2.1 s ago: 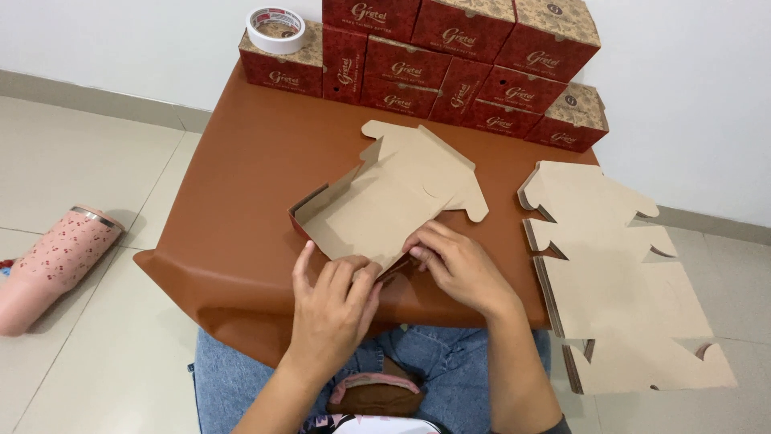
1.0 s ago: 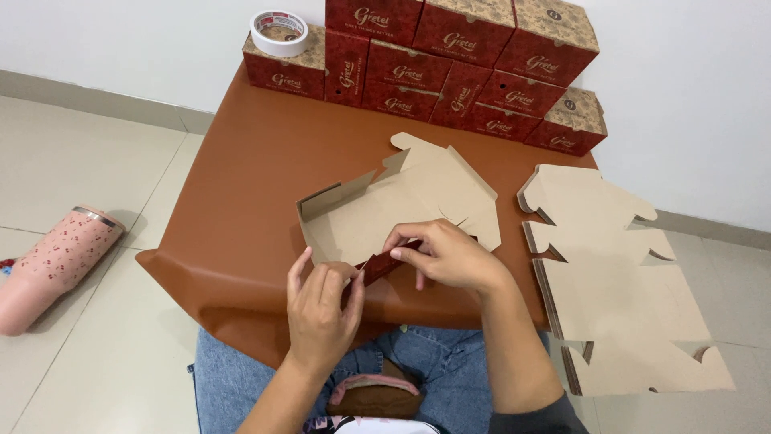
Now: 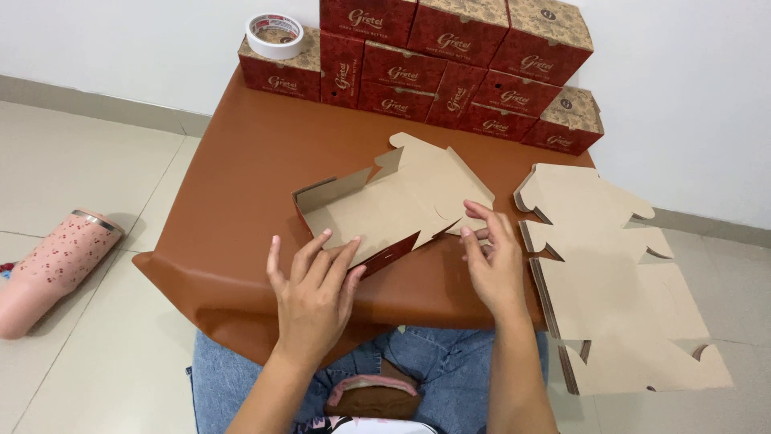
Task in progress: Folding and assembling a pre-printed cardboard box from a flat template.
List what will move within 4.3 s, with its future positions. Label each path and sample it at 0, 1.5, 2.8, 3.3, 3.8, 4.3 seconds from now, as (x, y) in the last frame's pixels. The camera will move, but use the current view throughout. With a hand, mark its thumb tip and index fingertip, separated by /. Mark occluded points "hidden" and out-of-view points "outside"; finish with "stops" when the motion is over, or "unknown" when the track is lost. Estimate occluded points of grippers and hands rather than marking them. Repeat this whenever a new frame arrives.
red and tan printed cardboard box: (385, 209) (377, 214) (393, 227) (386, 222) stops
left hand: (361, 267)/(356, 236) (365, 263)/(363, 266) (354, 279)/(383, 243) (359, 252)/(364, 249) (365, 254)/(370, 255) (366, 257)/(370, 259)
right hand: (465, 232)/(465, 205) (410, 252)/(402, 251) (450, 268)/(434, 253) (408, 283)/(401, 264) (406, 287)/(399, 274) (391, 274)/(398, 276)

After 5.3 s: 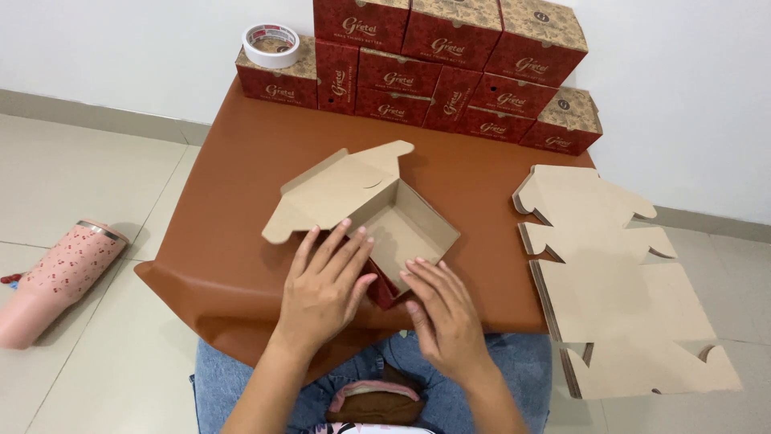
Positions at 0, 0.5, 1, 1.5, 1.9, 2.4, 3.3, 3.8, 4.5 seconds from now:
red and tan printed cardboard box: (383, 225) (380, 222) (387, 224) (388, 218) (390, 217) (399, 237) (398, 232) stops
left hand: (374, 272)/(368, 236) (383, 298)/(365, 245) (319, 244)/(302, 204) (283, 150)/(305, 146) (337, 158)/(336, 176) (361, 245)/(346, 190) (342, 252)/(364, 215) (373, 270)/(376, 245) (367, 276)/(377, 255)
right hand: (406, 302)/(401, 274) (439, 278)/(442, 246) (476, 240)/(472, 214) (491, 153)/(456, 155) (466, 154)/(448, 161) (431, 217)/(442, 193) (452, 243)/(439, 200) (449, 254)/(444, 228) (448, 258)/(437, 241)

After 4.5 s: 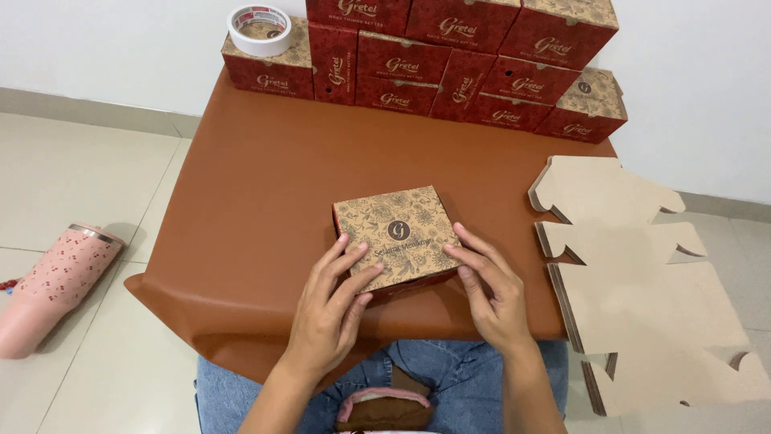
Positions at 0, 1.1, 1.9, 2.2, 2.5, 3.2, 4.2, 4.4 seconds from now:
red and tan printed cardboard box: (398, 239) (398, 239) (623, 190) (670, 121) (628, 81) (620, 62) (616, 81) (616, 81)
left hand: (371, 292)/(381, 269) (365, 302)/(335, 249) (539, 230)/(536, 185) (598, 151)/(598, 117) (577, 111)/(572, 88) (561, 96)/(553, 97) (451, 289)/(452, 245) (452, 290)/(449, 247)
right hand: (458, 269)/(446, 250) (442, 282)/(450, 244) (649, 257)/(693, 204) (688, 173)/(724, 135) (651, 118)/(670, 90) (637, 98)/(653, 71) (467, 284)/(479, 244) (467, 290)/(478, 252)

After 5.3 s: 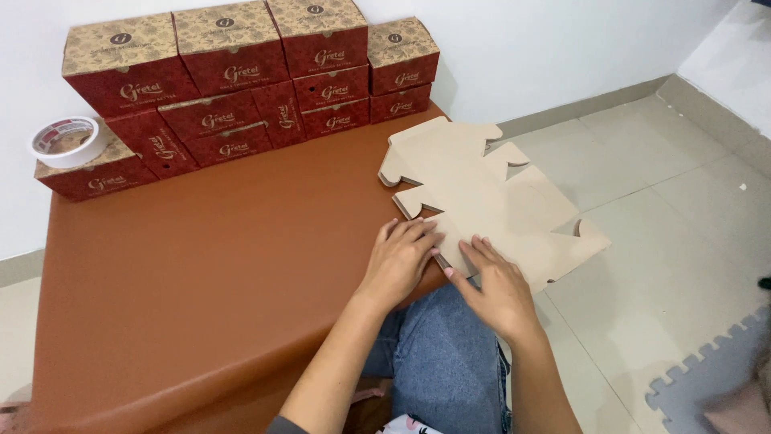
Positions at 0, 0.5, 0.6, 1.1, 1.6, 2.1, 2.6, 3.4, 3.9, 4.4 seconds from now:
flat die-cut cardboard box template: (494, 207) (491, 212) (488, 212) (487, 216) (303, 294) (267, 284) (270, 267) (276, 254) (278, 251) (267, 249)
left hand: (438, 253)/(440, 242) (444, 249)/(444, 250) (442, 245)/(443, 249) (442, 243)/(443, 244) (224, 345)/(229, 339) outside/(203, 365) (276, 370)/(269, 327) (266, 357)/(265, 327) (265, 313)/(234, 287) (229, 316)/(214, 276)
right hand: (452, 272)/(464, 247) (466, 261)/(462, 257) (462, 268)/(458, 257) (484, 277)/(471, 252) outside/(317, 343) (333, 351)/(291, 332) (335, 349)/(290, 321) (365, 329)/(327, 308) (332, 293)/(320, 267) (264, 350)/(274, 293)

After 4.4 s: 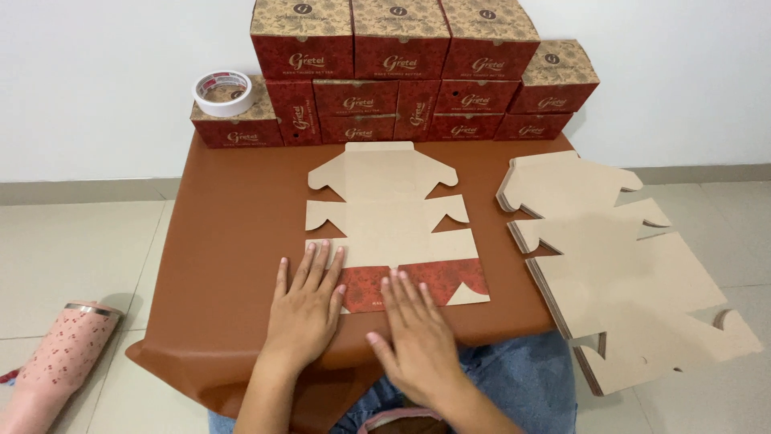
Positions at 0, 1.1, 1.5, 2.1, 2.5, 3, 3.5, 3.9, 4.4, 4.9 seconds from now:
flat die-cut cardboard box template: (389, 235) (397, 235) (391, 234) (383, 269) (397, 287) (392, 274) (396, 279) (389, 278) (395, 278) (389, 272)
left hand: (341, 289)/(337, 247) (322, 283)/(308, 238) (324, 283)/(333, 258) (327, 370)/(333, 304) (302, 319)/(308, 307) (316, 294)/(304, 257) (328, 306)/(331, 263) (318, 304)/(332, 263) (318, 300)/(332, 260) (332, 293)/(325, 256)
right hand: (370, 330)/(387, 279) (327, 333)/(334, 283) (431, 308)/(434, 265) (465, 349)/(449, 298) (488, 297)/(491, 279) (469, 288)/(469, 258) (329, 352)/(343, 291) (415, 289)/(422, 249) (372, 312)/(377, 269) (407, 294)/(413, 250)

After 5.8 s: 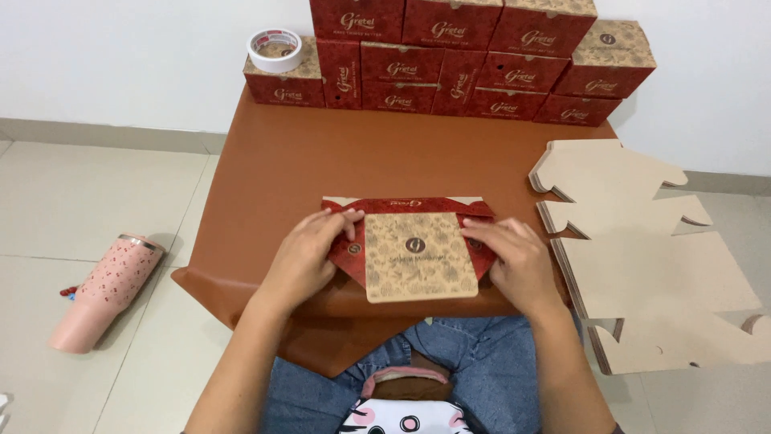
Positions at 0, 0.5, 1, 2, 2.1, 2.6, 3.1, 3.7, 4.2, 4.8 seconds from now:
flat die-cut cardboard box template: (412, 245) (409, 226) (395, 228) (402, 228) (402, 227) (369, 217) (312, 236) (358, 229) (375, 231) (400, 227)
left hand: (322, 257)/(348, 238) (355, 219)/(334, 203) (348, 223)/(351, 200) (344, 205)/(344, 177) (365, 189)/(365, 160) (306, 177)/(300, 172) (204, 239)/(197, 238) (223, 243)/(214, 240) (262, 237)/(242, 211) (380, 276)/(370, 228)
right hand: (495, 248)/(463, 235) (465, 222)/(471, 223) (424, 224)/(438, 199) (457, 235)/(472, 204) (454, 236)/(471, 203) (440, 249)/(450, 206) (359, 270)/(337, 265) (495, 259)/(454, 243) (330, 336)/(335, 288) (391, 309)/(381, 294)

